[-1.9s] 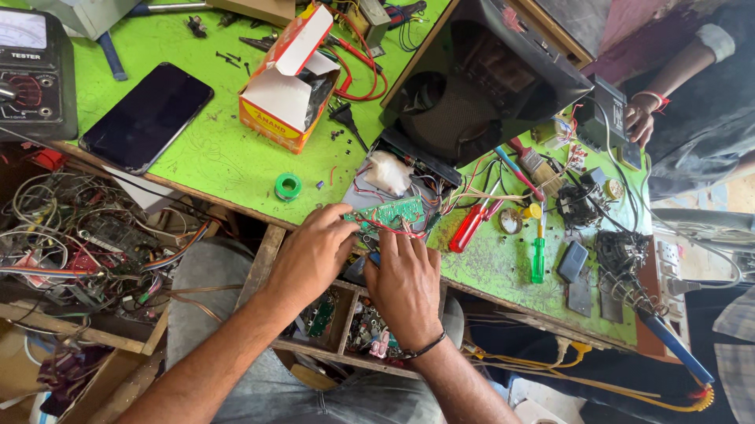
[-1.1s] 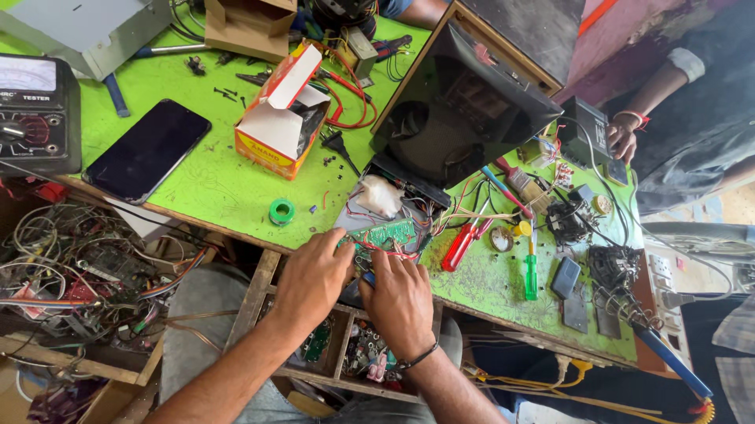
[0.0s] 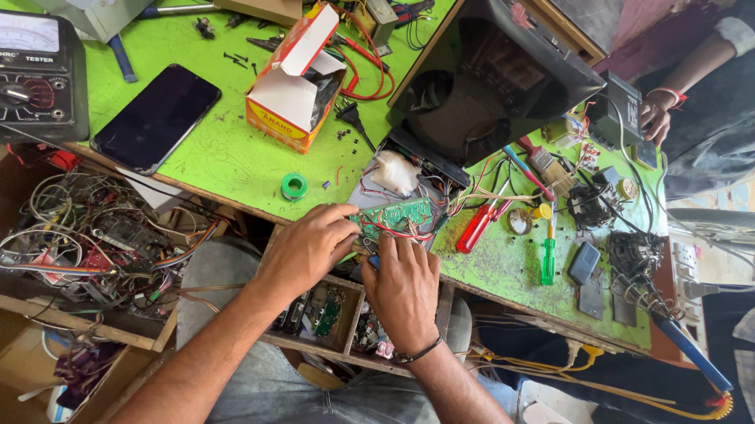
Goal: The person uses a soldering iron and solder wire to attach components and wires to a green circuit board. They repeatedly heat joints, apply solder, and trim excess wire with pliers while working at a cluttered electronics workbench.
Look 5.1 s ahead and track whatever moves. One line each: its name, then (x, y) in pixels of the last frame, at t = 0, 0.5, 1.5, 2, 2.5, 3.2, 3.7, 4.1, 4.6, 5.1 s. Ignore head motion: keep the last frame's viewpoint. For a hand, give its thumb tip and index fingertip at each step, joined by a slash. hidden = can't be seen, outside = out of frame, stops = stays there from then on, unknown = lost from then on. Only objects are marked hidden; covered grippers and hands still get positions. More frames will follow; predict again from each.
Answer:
blue-handled cutting pliers: (374, 260) (373, 258) (506, 248) stops
long green circuit board: (393, 217) (392, 215) (391, 215) (374, 217) (449, 186) (398, 213) stops
blue soldering iron: (677, 337) (677, 337) (677, 337) (677, 337) (677, 337) (677, 337) (677, 337) (677, 337) (677, 337) (702, 375)
thin red wire: (399, 233) (399, 233) (399, 233) (399, 233) (399, 233) (399, 233) (399, 233) (390, 238) (375, 244) (393, 247)
left hand: (356, 239)/(355, 227) (358, 239)/(357, 223) (173, 292)/(170, 290) (206, 335)/(197, 322) (275, 265)/(269, 234) (379, 231)/(381, 194) (384, 228)/(381, 186) (369, 217)/(367, 206) (347, 220)/(326, 225) (359, 214)/(342, 221)
right hand: (363, 260)/(383, 237) (364, 257)/(380, 238) (489, 244)/(516, 233) (377, 241)/(380, 192) (449, 186)/(462, 159) (444, 243)/(450, 234) (430, 245)/(433, 243) (415, 248)/(420, 241) (661, 414)/(651, 396) (729, 368)/(725, 373)

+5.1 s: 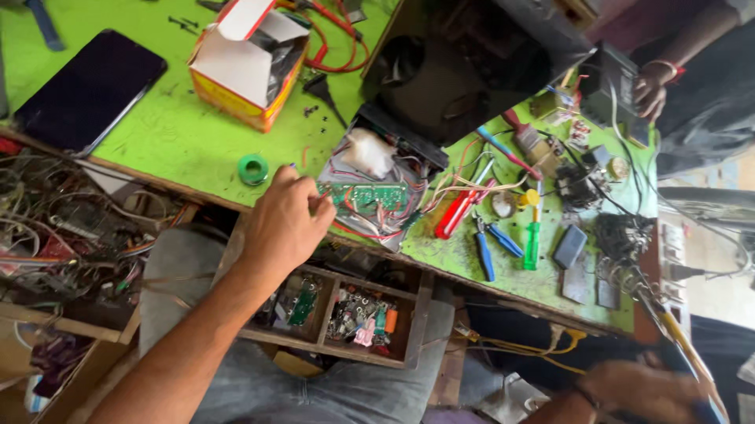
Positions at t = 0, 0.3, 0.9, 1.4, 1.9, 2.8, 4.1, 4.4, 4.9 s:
blue soldering iron: (681, 365) (542, 334) (401, 273) (399, 271) (392, 274) (445, 288) (505, 227) (506, 218) (540, 247)
small round flux tin: (503, 204) (503, 204) (503, 204) (503, 204) (503, 204) (503, 204) (503, 204) (507, 205) (541, 232)
thin red wire: (366, 234) (359, 234) (360, 234) (358, 234) (359, 234) (383, 254) (389, 269) (386, 261) (382, 237)
left hand: (328, 200)/(310, 207) (328, 205)/(307, 209) (334, 204)/(315, 208) (333, 203)/(313, 209) (334, 203)/(313, 207) (362, 285)/(368, 271) (386, 344)/(383, 338) (390, 328)/(384, 327) (375, 254)/(374, 237)
right hand: (709, 356)/(705, 360) (556, 341)/(565, 325) (407, 283)/(417, 270) (406, 278)/(415, 266) (398, 284)/(403, 272) (410, 305)/(422, 296) (487, 212)/(522, 216) (489, 210)/(520, 211) (532, 241)/(561, 224)

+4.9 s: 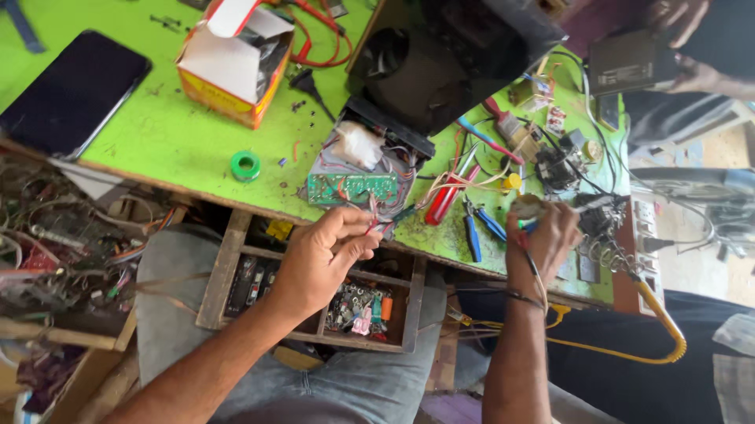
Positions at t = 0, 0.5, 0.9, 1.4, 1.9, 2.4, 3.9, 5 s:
blue soldering iron: (525, 226) (500, 298) (451, 245) (449, 256) (520, 226) (524, 290) (389, 273) (398, 273)
small round flux tin: (525, 212) (484, 249) (403, 245) (398, 257) (508, 203) (499, 206) stops
thin red wire: (376, 224) (389, 230) (381, 230) (385, 235) (351, 233) (348, 231) stops
left hand: (371, 240)/(369, 224) (397, 256)/(397, 246) (379, 251)/(375, 250) (381, 256)/(378, 256) (319, 216)/(322, 211) (314, 217)/(303, 220) (309, 204)/(297, 208) (308, 207)/(295, 211)
right hand: (517, 222)/(542, 204) (469, 261)/(520, 241) (393, 271)/(426, 237) (398, 280)/(421, 249) (499, 215)/(529, 195) (501, 280)/(513, 261) (383, 285)/(385, 270) (389, 286)/(393, 271)

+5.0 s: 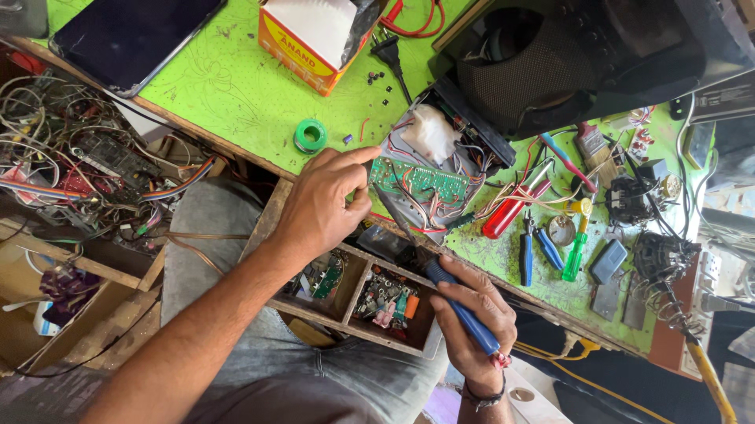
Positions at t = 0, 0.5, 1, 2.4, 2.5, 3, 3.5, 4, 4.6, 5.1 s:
blue soldering iron: (446, 286) (454, 275) (463, 263) (528, 298) (535, 302) outside (716, 394) outside (717, 386) (720, 393)
thin red wire: (401, 225) (401, 224) (402, 224) (428, 254) (428, 254) (413, 257) (414, 254) (430, 257) stops
left hand: (362, 194)/(349, 197) (362, 193)/(349, 196) (363, 191)/(350, 193) (401, 294)/(418, 281) (400, 295)/(418, 283) (374, 299)/(384, 285) (399, 301)/(396, 296) (428, 315)/(435, 296) (411, 267)/(415, 264) (387, 249)/(395, 254)
right hand: (433, 298)/(442, 284) (450, 286)/(459, 269) (472, 273)/(475, 254) (444, 297)/(451, 294) (444, 299)/(452, 296) (614, 412)/(616, 389) outside/(743, 413) outside (749, 419)/(728, 389) outside

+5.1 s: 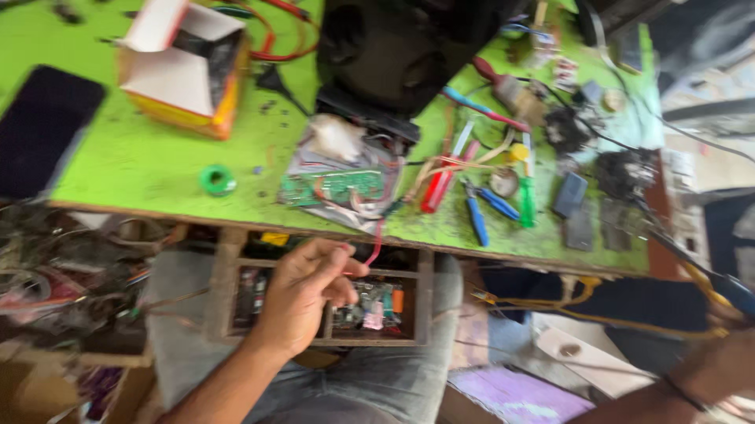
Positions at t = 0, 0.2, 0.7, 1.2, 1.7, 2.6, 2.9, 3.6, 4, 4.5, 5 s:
blue-handled cutting pliers: (478, 203) (478, 203) (478, 203) (478, 203) (479, 203) (430, 290) (428, 295) (418, 296) (415, 296) (409, 294) (420, 287)
blue soldering iron: (722, 286) (741, 304) (696, 272) (675, 271) stops
thin red wire: (376, 247) (364, 252) (369, 244) (373, 238) (381, 222) (377, 226) stops
left hand: (333, 253)/(345, 256) (318, 258)/(331, 258) (349, 280)/(357, 273) (377, 280)/(376, 276) (395, 250)/(390, 249) (408, 274)/(410, 264) (411, 278)/(410, 269) (399, 277)/(400, 266) (399, 278)/(399, 267) (392, 279)/(385, 266) (407, 269)/(398, 263)
right hand: outside outside (754, 282)/(727, 271) (500, 233)/(539, 212) (469, 215)/(499, 195) (406, 295)/(422, 257) (412, 294)/(419, 276) (400, 298)/(415, 254) (399, 299)/(408, 262) (394, 304)/(396, 273) (422, 280)/(423, 257)

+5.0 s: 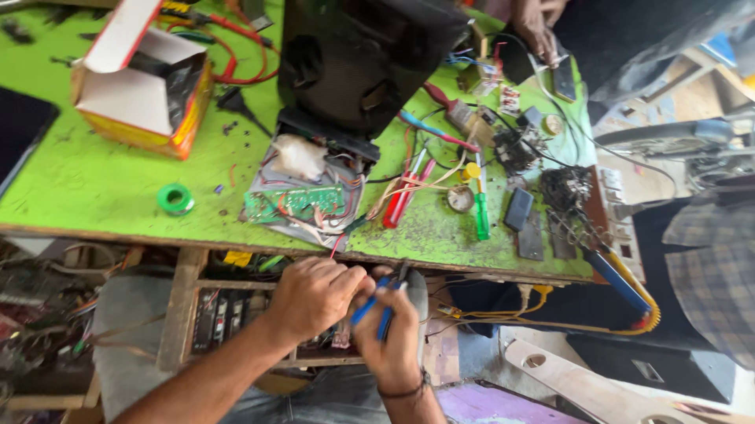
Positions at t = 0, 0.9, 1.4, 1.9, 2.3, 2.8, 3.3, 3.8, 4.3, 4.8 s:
blue-handled cutting pliers: (381, 300) (424, 245) (426, 235) stops
small round flux tin: (460, 198) (460, 198) (461, 199) (467, 196) (544, 178) (359, 253) (354, 264) (355, 266) (405, 241) (441, 201)
thin red wire: (336, 246) (338, 242) (323, 256) (331, 248) (332, 246) (338, 238) (339, 240) (338, 241) (334, 241) (312, 244)
left hand: (369, 284)/(360, 278) (326, 259)/(331, 250) (303, 255)/(309, 245) (318, 251)/(320, 244) (321, 244)/(323, 238) (334, 260)/(332, 261) (332, 261)/(327, 262) (333, 260)/(327, 260) (327, 256)/(322, 257) (260, 241)/(247, 227)
right hand: (384, 295)/(385, 272) (407, 250)/(429, 217) (445, 210)/(471, 183) (453, 206)/(479, 178) (519, 183)/(562, 159) (350, 278)/(379, 232) (344, 287)/(372, 244) (348, 286)/(370, 248) (393, 253)/(419, 229) (494, 228)/(513, 222)

